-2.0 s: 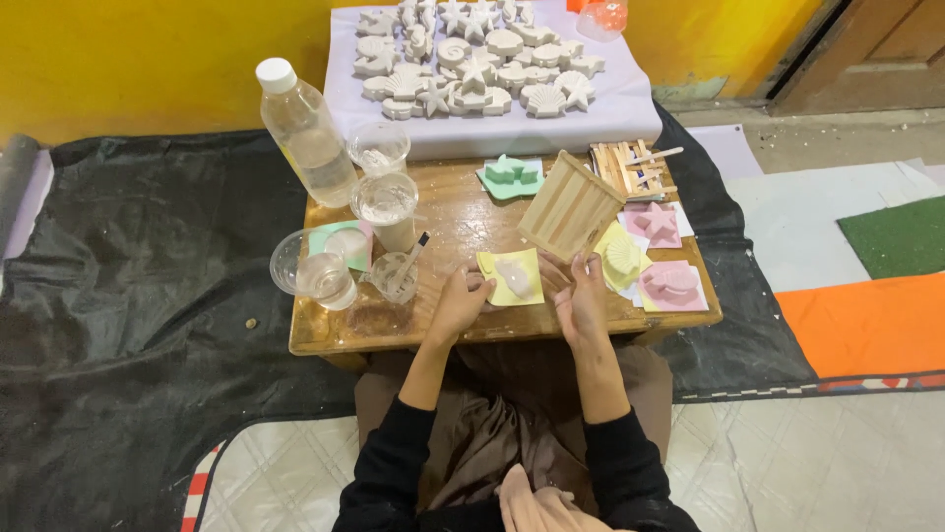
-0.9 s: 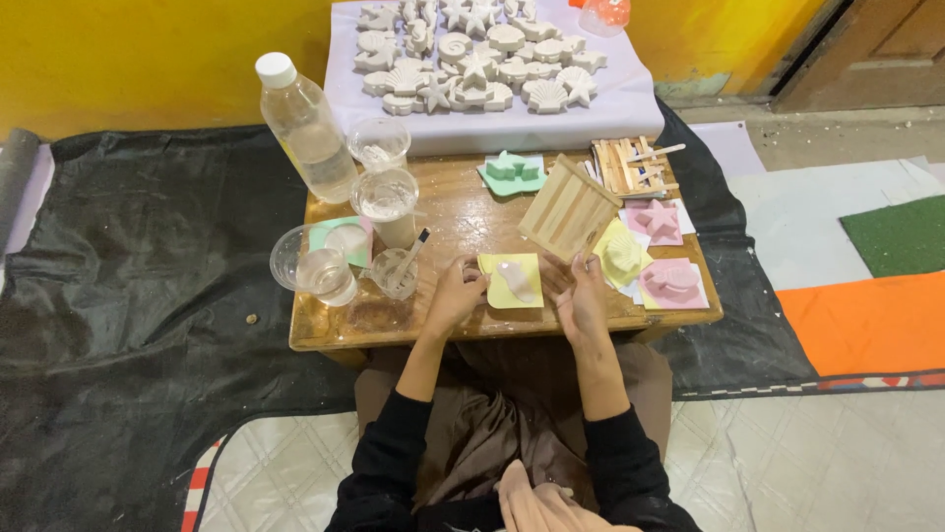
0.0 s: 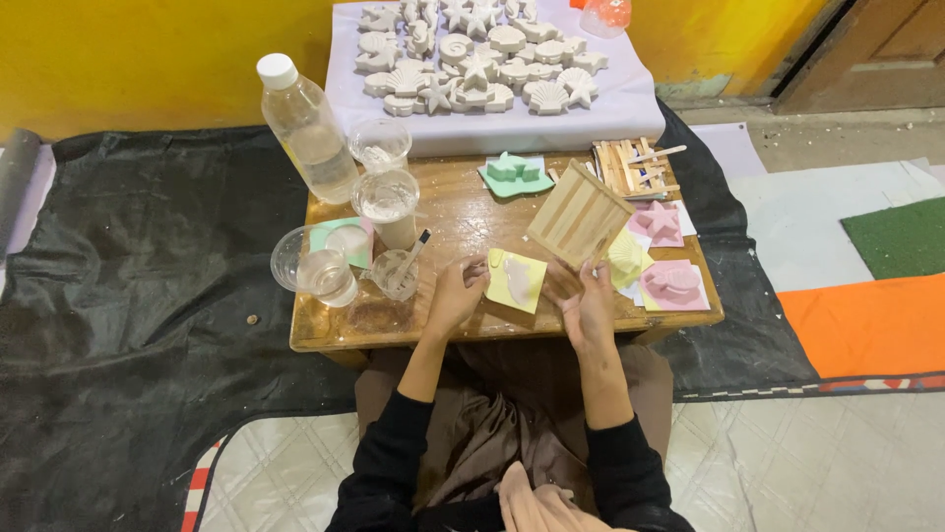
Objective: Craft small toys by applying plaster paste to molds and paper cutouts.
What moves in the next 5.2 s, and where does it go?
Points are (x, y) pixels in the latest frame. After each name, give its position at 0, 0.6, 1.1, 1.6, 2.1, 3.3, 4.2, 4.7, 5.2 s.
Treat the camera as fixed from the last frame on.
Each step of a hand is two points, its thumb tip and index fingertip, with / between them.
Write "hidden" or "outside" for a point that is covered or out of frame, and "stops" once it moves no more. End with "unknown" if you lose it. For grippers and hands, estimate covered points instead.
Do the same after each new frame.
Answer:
wooden craft-stick panel: (580, 216) (522, 299) (531, 277) (543, 266) (576, 244) (544, 257) (577, 236) (536, 256) (524, 272)
yellow mold filled with plaster: (515, 279) (506, 275) (506, 275) (506, 275) (513, 278) (508, 280) (509, 275) (505, 278) (495, 289)
left hand: (489, 277)/(483, 255) (480, 302)/(463, 287) (476, 292)/(468, 286) (480, 287)/(476, 264) (491, 299)/(492, 292) (485, 292)/(491, 293) (502, 310)/(484, 288) (498, 311)/(463, 252) (502, 314)/(458, 251)
right hand: (591, 258)/(584, 260) (568, 285)/(575, 285) (574, 286)/(579, 288) (579, 277)/(588, 289) (605, 260)/(610, 265) (592, 265)/(592, 271) (605, 257)/(608, 261) (579, 261)/(585, 269) (565, 274)/(575, 278)

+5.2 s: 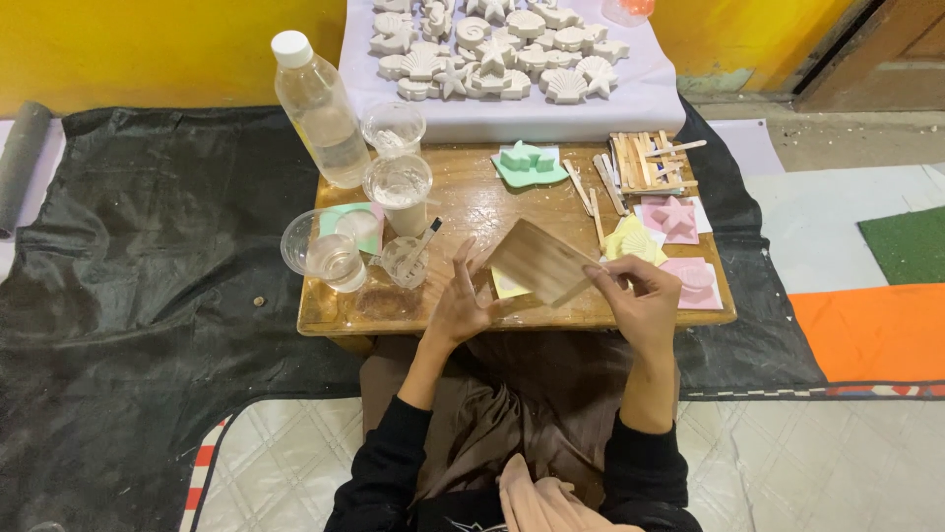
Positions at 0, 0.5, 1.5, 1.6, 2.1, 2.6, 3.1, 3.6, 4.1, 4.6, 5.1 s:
wooden craft-stick panel: (540, 263) (587, 231) (590, 240) (535, 275) (590, 236) (580, 240) (585, 236) (553, 255) (574, 247) (543, 264) (564, 250)
left hand: (514, 305)/(472, 239) (510, 302)/(470, 237) (507, 295)/(464, 236) (504, 297)/(461, 238) (498, 293)/(460, 236) (498, 293)/(470, 232) (504, 292)/(475, 232) (506, 291)/(477, 233) stops
right hand: (582, 267)/(592, 271) (610, 252)/(616, 263) (611, 262)/(615, 276) (574, 284)/(589, 290) (606, 262)/(614, 276) (615, 267)/(623, 277) (610, 261)/(616, 272) (589, 271)/(600, 277) (606, 264)/(612, 274) (582, 274)/(596, 280) (596, 264)/(604, 276)

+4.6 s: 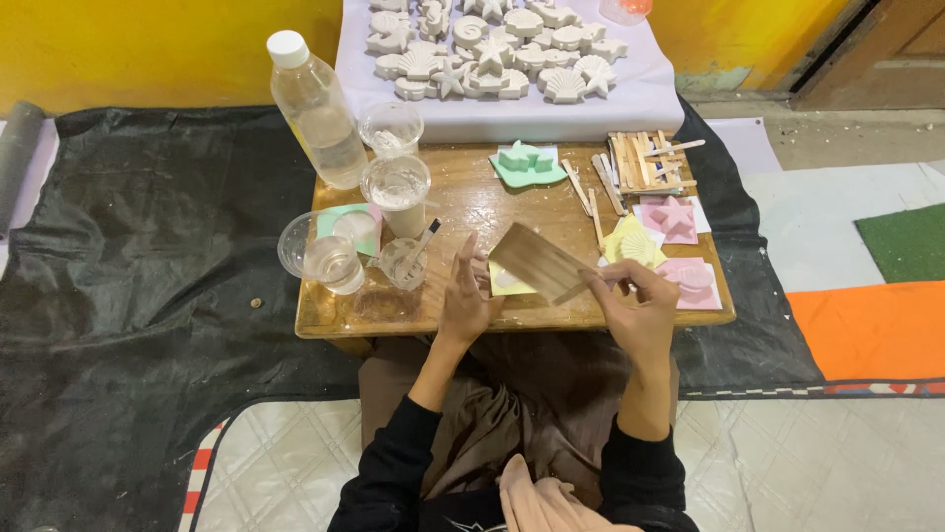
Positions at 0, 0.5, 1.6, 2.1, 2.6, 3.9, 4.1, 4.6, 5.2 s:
wooden craft-stick panel: (540, 263) (562, 249) (580, 240) (587, 239) (553, 252) (564, 240) (531, 275) (544, 256) (538, 266)
left hand: (503, 288)/(474, 232) (510, 290)/(476, 232) (519, 295)/(470, 233) (520, 295)/(473, 234) (516, 295)/(473, 235) (517, 296)/(469, 238) (513, 294)/(472, 241) (529, 302)/(471, 236) (527, 303)/(473, 236)
right hand: (580, 273)/(593, 278) (594, 263)/(601, 274) (606, 253)/(614, 265) (607, 251)/(612, 262) (592, 263)/(601, 270) (589, 256)/(601, 264) (572, 271)/(590, 275) (583, 264)/(598, 272) (582, 266)/(601, 269)

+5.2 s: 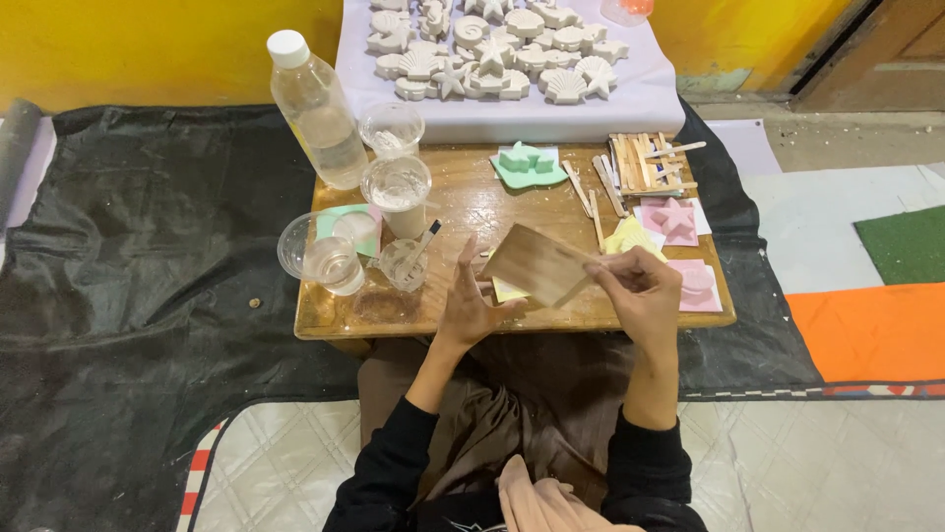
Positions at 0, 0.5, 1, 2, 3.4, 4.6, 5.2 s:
wooden craft-stick panel: (539, 266) (543, 265) (552, 241) (669, 142) stops
yellow mold filled with plaster: (508, 285) (508, 285) (517, 228) (533, 242) (548, 245) stops
left hand: (528, 302)/(474, 235) (529, 306)/(475, 239) (524, 303)/(466, 240) (509, 269)/(504, 254) (508, 276)/(506, 267) (507, 267)/(508, 256) (509, 266)/(508, 257)
right hand: (584, 266)/(602, 268) (581, 269)/(601, 269) (590, 253)/(603, 255) (645, 218)/(659, 212) (574, 271)/(575, 269) (575, 266)/(576, 261) (573, 260)/(573, 260)

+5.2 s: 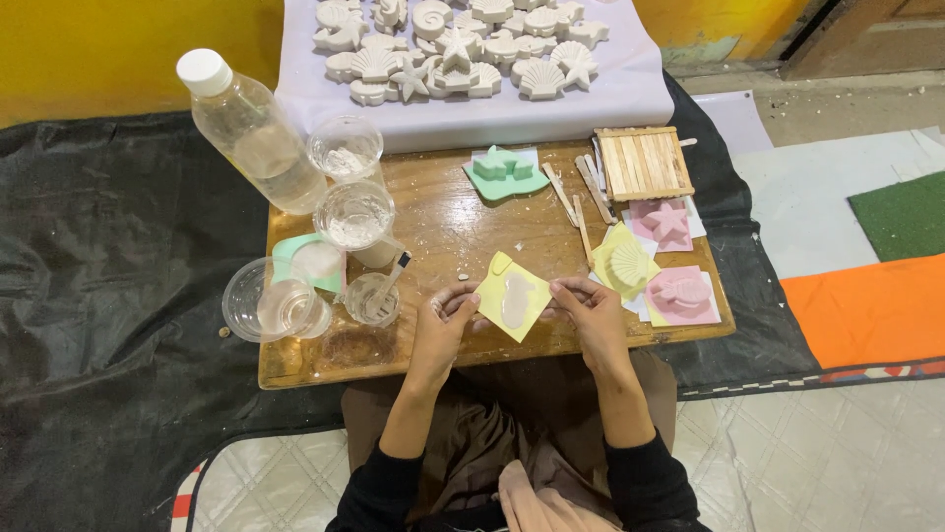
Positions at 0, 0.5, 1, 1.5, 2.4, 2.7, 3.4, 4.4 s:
yellow mold filled with plaster: (512, 297) (510, 294) (508, 286) (511, 230) (521, 188) (522, 185) (512, 194) (512, 194)
pink seahorse mold: (681, 296) (681, 296) (681, 296) (681, 296) (681, 296) (681, 296) (694, 278) (673, 304)
white paper square: (712, 299) (712, 299) (712, 299) (712, 299) (712, 299) (712, 299) hidden (631, 303)
left hand: (480, 296)/(479, 283) (477, 297)/(479, 283) (477, 296)/(473, 275) (485, 239)/(481, 220) (486, 191)/(482, 174) (484, 197)/(478, 175) (484, 278)/(513, 246) (595, 345)/(604, 342)
right hand: (549, 284)/(550, 282) (545, 284)/(546, 281) (543, 283)/(545, 274) (538, 236)/(544, 220) (543, 212)/(548, 205) (535, 216)/(540, 209) (659, 291)/(672, 256) (664, 325)/(654, 287)

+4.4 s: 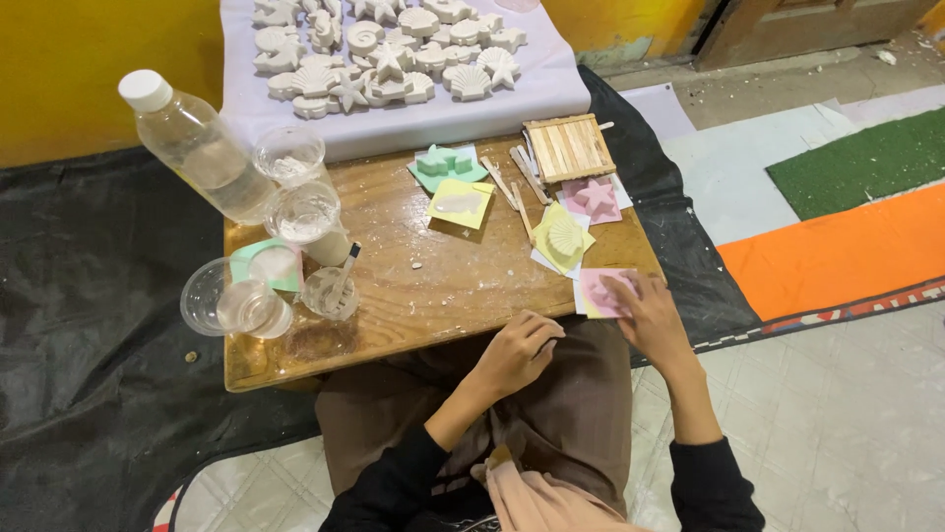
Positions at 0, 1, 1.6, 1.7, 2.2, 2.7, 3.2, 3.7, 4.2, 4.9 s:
pink seahorse mold: (607, 291) (467, 272) (457, 290) (454, 292) (433, 296) (434, 291) (435, 288) (433, 269) (451, 283) (451, 274)
white paper square: (579, 297) (447, 293) (461, 319) stops
left hand: (552, 343)/(560, 338) (424, 281)/(434, 283) (451, 263)/(439, 246) (452, 262)/(447, 259) (429, 254)/(438, 267) (434, 248)/(442, 258) (431, 247)/(441, 256) (446, 253)/(454, 251) (459, 259)/(461, 269) (457, 262)/(454, 270)
right hand: (618, 316)/(603, 280) (494, 257)/(484, 241) (496, 264)/(492, 265) (477, 269)/(476, 269) (457, 257)/(456, 265) (461, 255)/(463, 269) (458, 253)/(457, 260) (470, 257)/(458, 261) (478, 268)/(468, 261) (472, 264)/(460, 265)

